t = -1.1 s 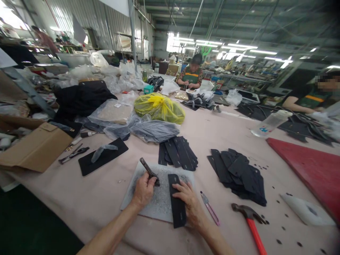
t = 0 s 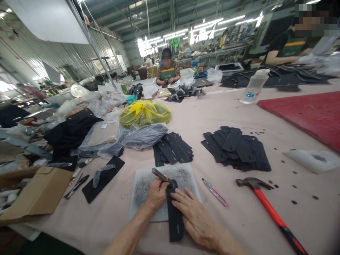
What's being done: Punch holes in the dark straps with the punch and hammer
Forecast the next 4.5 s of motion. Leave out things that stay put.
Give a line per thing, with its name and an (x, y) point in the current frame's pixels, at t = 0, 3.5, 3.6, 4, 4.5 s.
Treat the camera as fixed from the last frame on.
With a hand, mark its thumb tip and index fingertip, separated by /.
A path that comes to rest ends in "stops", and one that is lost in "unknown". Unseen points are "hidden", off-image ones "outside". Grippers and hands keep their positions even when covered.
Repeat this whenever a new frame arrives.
metal hole punch: (163, 177) (171, 176) (172, 176) (166, 171) (148, 180)
red-handled claw hammer: (268, 206) hidden (256, 191) (262, 206) (262, 206)
dark strap: (175, 211) (174, 212) (174, 212) (174, 211) (169, 180)
left hand: (167, 181)/(172, 181) (170, 185)/(172, 186) (170, 185)/(172, 186) (167, 177)/(170, 178) (156, 185)/(159, 185)

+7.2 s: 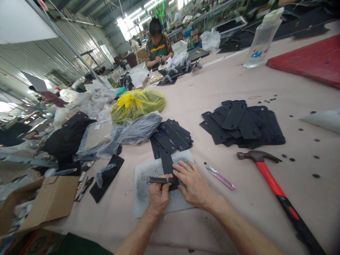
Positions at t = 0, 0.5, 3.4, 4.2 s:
metal hole punch: (160, 180) (167, 178) (170, 181) (163, 177)

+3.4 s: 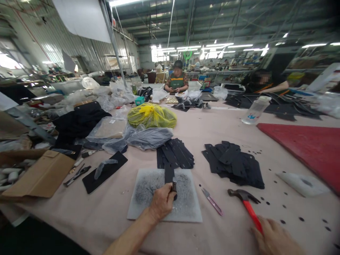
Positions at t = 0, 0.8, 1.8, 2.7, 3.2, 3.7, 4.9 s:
metal hole punch: (174, 189) (168, 184) (158, 179) (149, 179) (151, 178) (151, 178) (154, 179)
dark strap: (170, 180) (174, 179) (171, 181) (171, 183) (180, 181) (215, 193) (222, 159)
left hand: (173, 192)/(176, 190) (172, 188)/(175, 187) (163, 185)/(166, 184) (156, 182)/(158, 182) (157, 182)/(158, 183) (159, 181)/(159, 182) (159, 182)/(162, 183)

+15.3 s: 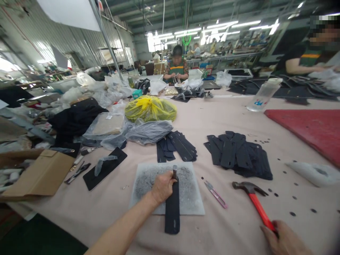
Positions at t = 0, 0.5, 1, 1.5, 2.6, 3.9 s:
metal hole punch: (175, 174) (177, 172) (176, 172) (176, 176) (155, 164) (162, 179)
red-handled claw hammer: (254, 174) (257, 161) (221, 164) (201, 184) (256, 207) (256, 207)
dark strap: (173, 205) (173, 205) (173, 205) (173, 205) (173, 203) (173, 177)
left hand: (173, 179)/(177, 178) (173, 180)/(176, 180) (173, 180)/(176, 180) (173, 180)/(176, 180) (162, 168)/(164, 170) (166, 184)/(171, 183)

